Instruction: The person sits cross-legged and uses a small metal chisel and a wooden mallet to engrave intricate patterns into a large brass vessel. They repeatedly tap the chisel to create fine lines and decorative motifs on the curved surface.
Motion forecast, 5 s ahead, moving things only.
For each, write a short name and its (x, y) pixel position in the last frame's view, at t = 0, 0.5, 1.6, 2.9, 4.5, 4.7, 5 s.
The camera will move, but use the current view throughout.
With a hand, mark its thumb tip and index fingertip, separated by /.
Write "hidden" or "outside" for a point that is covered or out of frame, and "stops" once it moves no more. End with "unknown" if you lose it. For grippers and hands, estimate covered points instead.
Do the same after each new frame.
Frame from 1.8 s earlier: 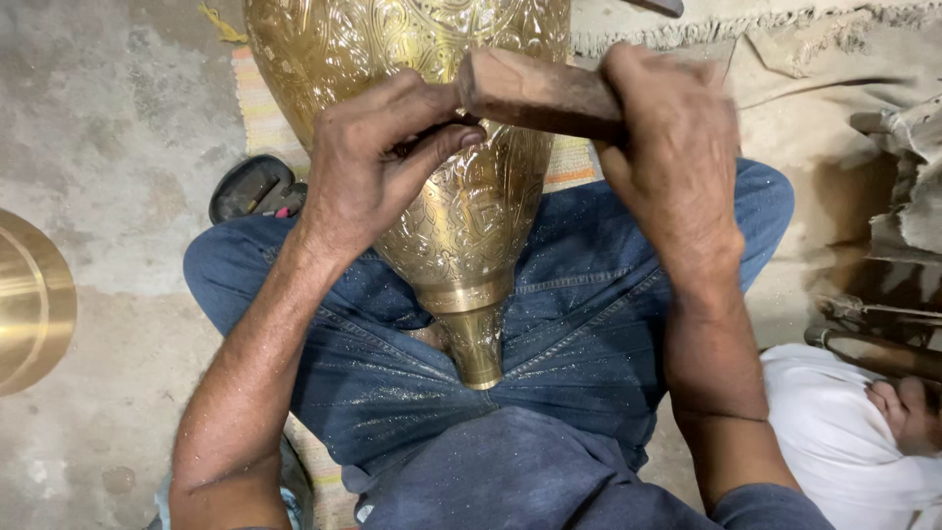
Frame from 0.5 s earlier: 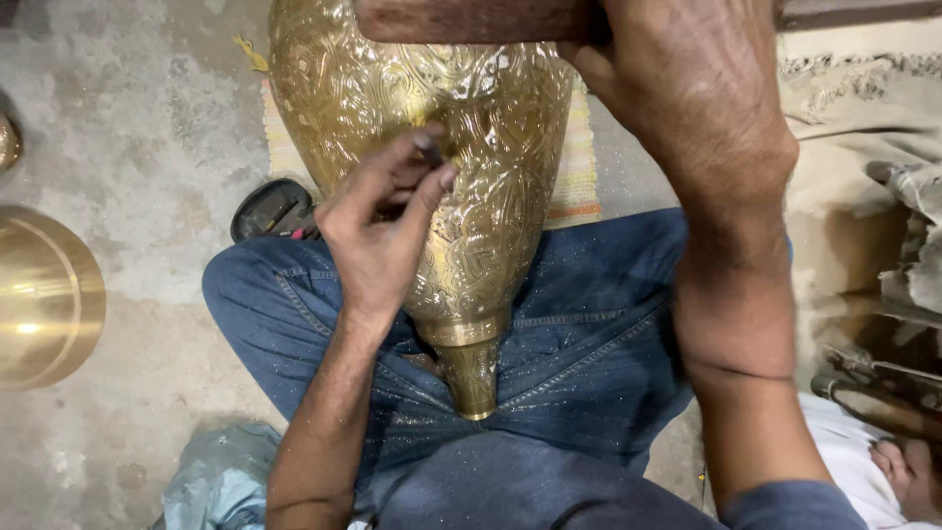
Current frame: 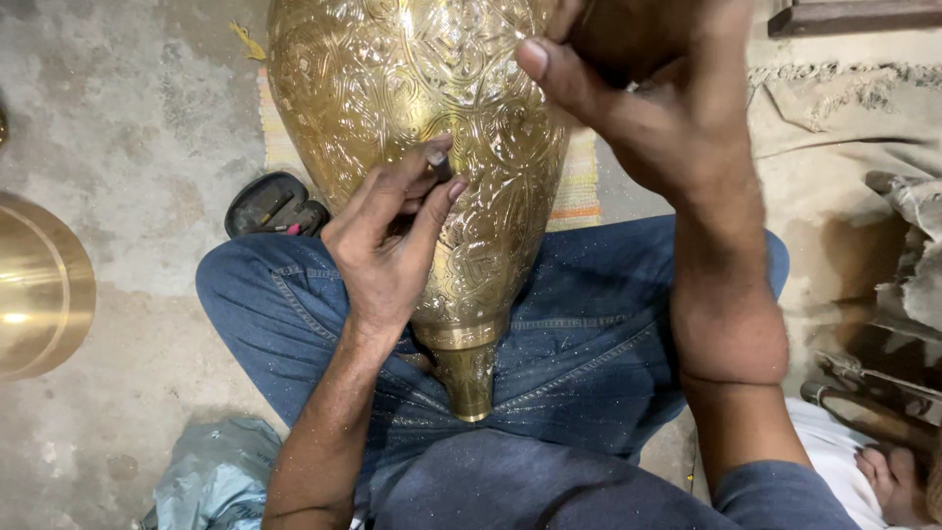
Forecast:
wooden mallet: (626, 32) (575, 52) (527, 117) (548, 112) (581, 65) (594, 44) (589, 76)
left hand: (453, 190)/(433, 149) (456, 185)/(436, 149) (460, 192)/(446, 163) (461, 189)/(451, 150) (446, 171)/(432, 137) (450, 179)/(438, 139) (452, 177)/(440, 136)
right hand: (538, 76)/(563, 24) (529, 109)/(544, 63) (531, 111)/(531, 65) (538, 123)/(541, 65) (605, 91)/(607, 39) (574, 61)/(586, 15) (580, 88)/(584, 30)

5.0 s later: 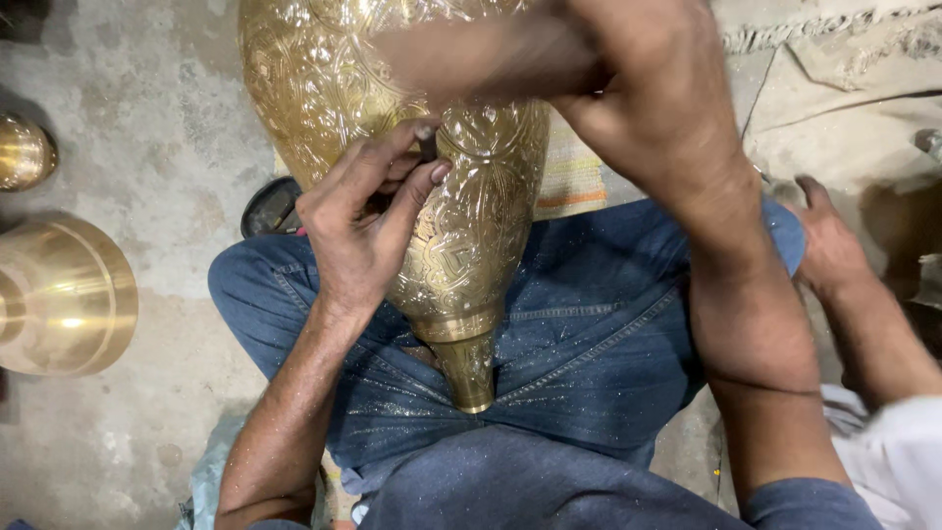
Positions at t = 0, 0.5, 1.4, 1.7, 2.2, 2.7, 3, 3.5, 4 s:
wooden mallet: (552, 54) (557, 51) (579, 59) (677, 20) (606, 35) (558, 75) (585, 88) (617, 51) (563, 103)
left hand: (436, 171)/(418, 130) (442, 174)/(422, 135) (444, 170)/(428, 130) (446, 169)/(430, 131) (447, 180)/(435, 137) (451, 175)/(437, 133) (448, 177)/(433, 143) stops
right hand: (547, 68)/(538, 7) (548, 86)/(554, 47) (560, 83)/(565, 69) (617, 24)/(640, 11) (623, 35)/outside (558, 88)/(558, 70) (598, 80)/(597, 64) (563, 89)/(583, 75) (563, 95)/(578, 82)

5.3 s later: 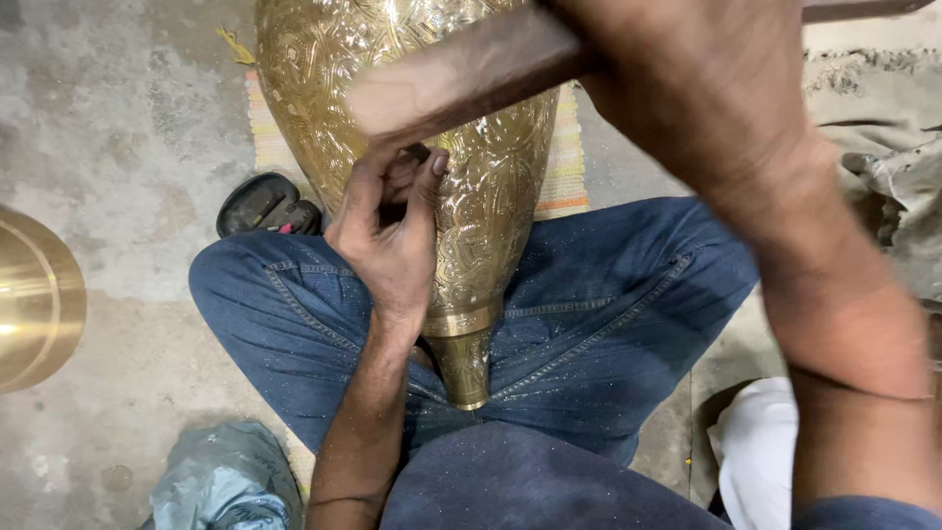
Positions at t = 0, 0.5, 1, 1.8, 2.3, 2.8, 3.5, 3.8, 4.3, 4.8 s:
wooden mallet: hidden (570, 38) (566, 60) (552, 44) (578, 94) (554, 2) outside (544, 65) (531, 47) (519, 23)
small metal chisel: (419, 152) (422, 149) (424, 146) (427, 141) (419, 130) (411, 120) (436, 133) stops
left hand: (437, 164)/(404, 140) (433, 161)/(395, 129) (433, 156)/(408, 126) (441, 162)/(416, 125) (430, 164)/(425, 155) (430, 144)/(405, 112) (447, 158)/(426, 114) (443, 164)/(423, 143) (450, 160)/(427, 138) (451, 163)/(426, 125)

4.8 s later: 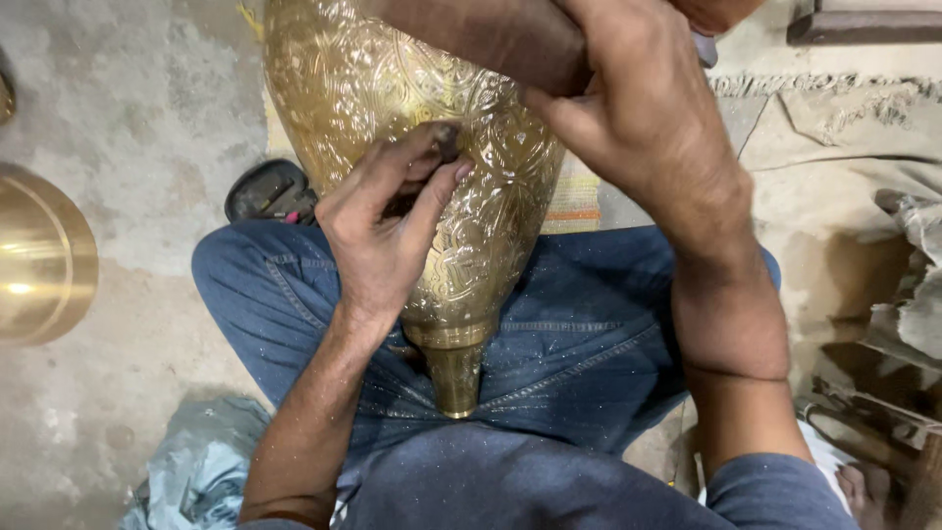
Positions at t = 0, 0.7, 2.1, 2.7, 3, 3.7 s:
wooden mallet: (537, 41) (521, 62) (555, 82) (525, 39) (553, 83) (555, 87)
left hand: (456, 174)/(434, 134) (452, 170)/(434, 135) (453, 169)/(436, 147) (450, 171)/(426, 136) (447, 170)/(432, 153) (450, 175)/(434, 156)
right hand: (545, 83)/(541, 7) (533, 70)/(544, 39) (547, 62)/(536, 27) (537, 96)/(532, 13) (547, 75)/(551, 45) (559, 86)/(555, 53)

